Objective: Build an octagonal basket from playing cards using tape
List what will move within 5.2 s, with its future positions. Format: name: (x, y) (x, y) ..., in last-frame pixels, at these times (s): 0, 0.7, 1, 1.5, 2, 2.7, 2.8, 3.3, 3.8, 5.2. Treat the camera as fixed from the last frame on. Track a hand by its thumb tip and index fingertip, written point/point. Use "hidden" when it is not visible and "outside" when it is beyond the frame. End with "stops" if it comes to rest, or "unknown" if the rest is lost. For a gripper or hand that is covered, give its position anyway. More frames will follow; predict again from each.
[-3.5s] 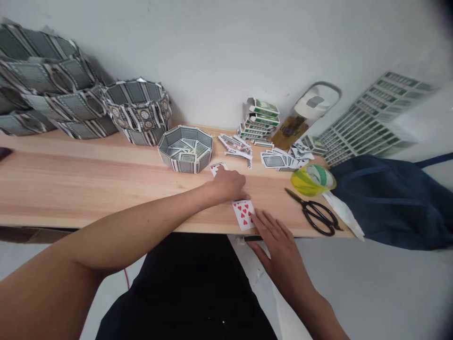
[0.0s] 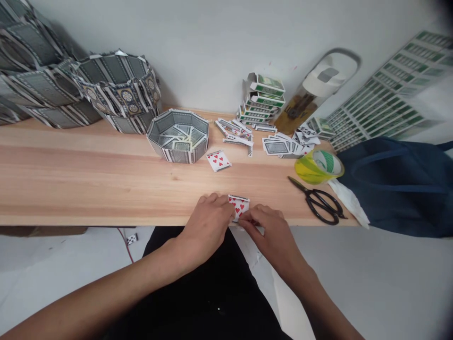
red hearts playing card with folded edges: (239, 208) (240, 206) (239, 208) (240, 208) (241, 208) (239, 206) (241, 200) (244, 193) (235, 185) (232, 172)
left hand: (229, 215)/(231, 223) (229, 213)/(231, 221) (231, 216)/(231, 223) (233, 219)/(231, 224) (231, 225)/(237, 219) (241, 210)/(240, 213) (243, 198)/(240, 205) (246, 180)/(239, 185) (234, 174)/(232, 180) (230, 164)/(225, 169)
right hand: (243, 220)/(242, 225) (243, 220)/(240, 220) (247, 226)/(237, 211) (242, 238)/(238, 213) (241, 238)/(237, 214) (248, 211)/(238, 205) (249, 200)/(241, 198) (250, 181)/(255, 194) (243, 172)/(253, 186) (233, 156)/(242, 168)

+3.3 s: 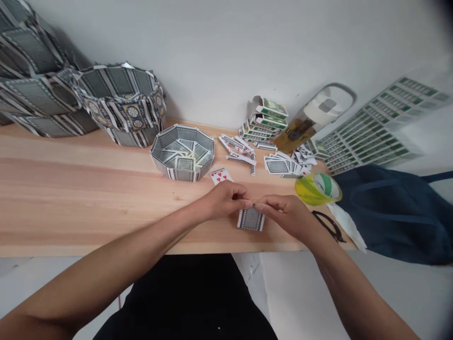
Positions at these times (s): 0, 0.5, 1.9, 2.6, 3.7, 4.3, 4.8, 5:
red hearts playing card with folded edges: (251, 218) (242, 209) (238, 194) (243, 192) stops
left hand: (255, 205)/(247, 209) (242, 197)/(239, 202) (237, 185)/(231, 190) (238, 181)/(229, 192) (241, 185)/(233, 195) stops
right hand: (258, 206)/(262, 218) (251, 195)/(259, 209) (239, 177)/(248, 190) (243, 174)/(250, 187) (243, 175)/(248, 188) (245, 172)/(250, 187) (243, 172)/(248, 185) (244, 172)/(247, 185)

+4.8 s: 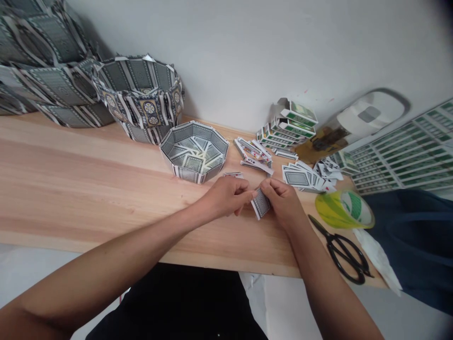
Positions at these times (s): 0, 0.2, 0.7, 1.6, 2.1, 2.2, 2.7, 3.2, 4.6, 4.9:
red hearts playing card with folded edges: (261, 203) (261, 203) (260, 202) (261, 201) (258, 200) (257, 197) (244, 193) (246, 195) hidden hidden
left hand: (258, 195)/(243, 205) (258, 197)/(245, 208) (259, 199)/(241, 205) (256, 190)/(239, 200) (252, 187)/(237, 197) (250, 184)/(237, 195) (243, 178)/(233, 189) (252, 179)/(240, 191) (250, 188)/(240, 198) (252, 193)/(248, 196)
right hand: (260, 182)/(263, 196) (260, 181)/(262, 196) (260, 182)/(260, 197) (263, 178)/(271, 195) (264, 178)/(269, 195) (264, 177)/(269, 195) (269, 176)/(263, 191) (290, 179)/(302, 169) (304, 174)/(304, 182) unknown

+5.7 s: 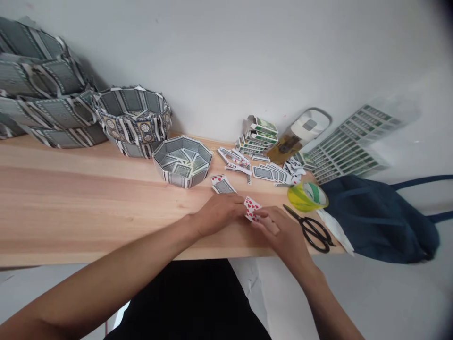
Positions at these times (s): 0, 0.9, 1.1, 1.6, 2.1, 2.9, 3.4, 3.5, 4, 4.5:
ten of hearts playing card: (253, 210) (255, 221) (255, 221) (256, 220) (258, 220) stops
left hand: (244, 214)/(243, 217) (253, 234)/(251, 237) (253, 235)/(251, 239) (249, 230)/(248, 233) (248, 228)/(249, 229) (245, 228)/(249, 228) (249, 226)/(251, 226) (248, 238)/(256, 233) (242, 257)/(258, 241) (241, 252)/(257, 239)
right hand: (255, 219)/(254, 214) (261, 236)/(255, 236) (261, 239)/(254, 238) (261, 235)/(255, 236) (261, 232)/(256, 235) (248, 260)/(251, 236) (248, 262)/(251, 236) (248, 262)/(251, 237) (251, 260)/(253, 237) (253, 265)/(254, 240)

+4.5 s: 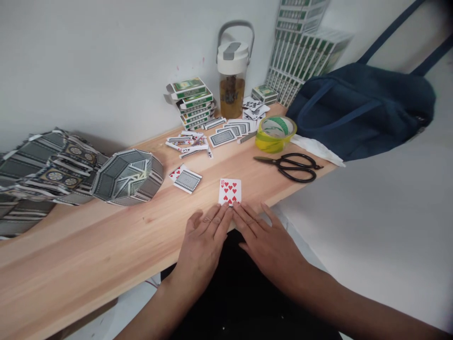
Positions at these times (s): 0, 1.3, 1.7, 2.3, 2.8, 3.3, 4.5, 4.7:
ten of hearts playing card: (230, 193) (232, 194) (233, 195) (236, 203) (231, 213) (224, 219) (216, 218) (217, 218)
left hand: (222, 232)/(232, 213) (217, 233)/(232, 210) (216, 234)/(230, 212) (210, 236)/(231, 214) (218, 232)/(219, 206) (219, 236)/(221, 210) (215, 233)/(220, 236) (212, 234)/(218, 239)
right hand: (238, 237)/(231, 214) (243, 229)/(233, 216) (239, 235)/(232, 221) (247, 216)/(241, 200) (250, 244)/(239, 226) (239, 231)/(231, 223) (227, 228)/(233, 232) (228, 228)/(233, 232)

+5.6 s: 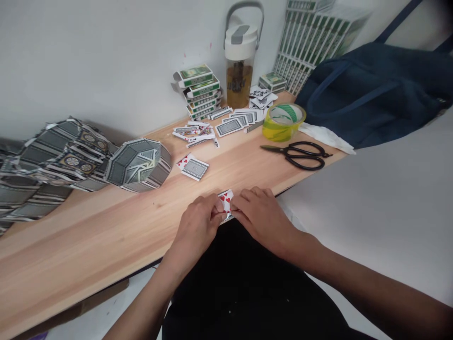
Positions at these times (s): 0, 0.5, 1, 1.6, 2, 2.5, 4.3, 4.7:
ten of hearts playing card: (225, 204) (228, 204) (225, 205) (224, 205) (224, 207) (225, 209) (212, 239) (225, 252)
left hand: (220, 215)/(221, 215) (223, 215)/(222, 221) (226, 224)/(229, 217) (224, 220)/(226, 225) (222, 220)/(225, 227) (221, 222)/(227, 225) (207, 199)/(214, 202) (227, 244)/(230, 223)
right hand: (233, 210)/(234, 212) (243, 222)/(228, 209) (239, 217)/(228, 210) (232, 217)/(227, 217) (232, 216)/(233, 220) (234, 217)/(236, 221) (229, 228)/(229, 231) (227, 223)/(228, 228)

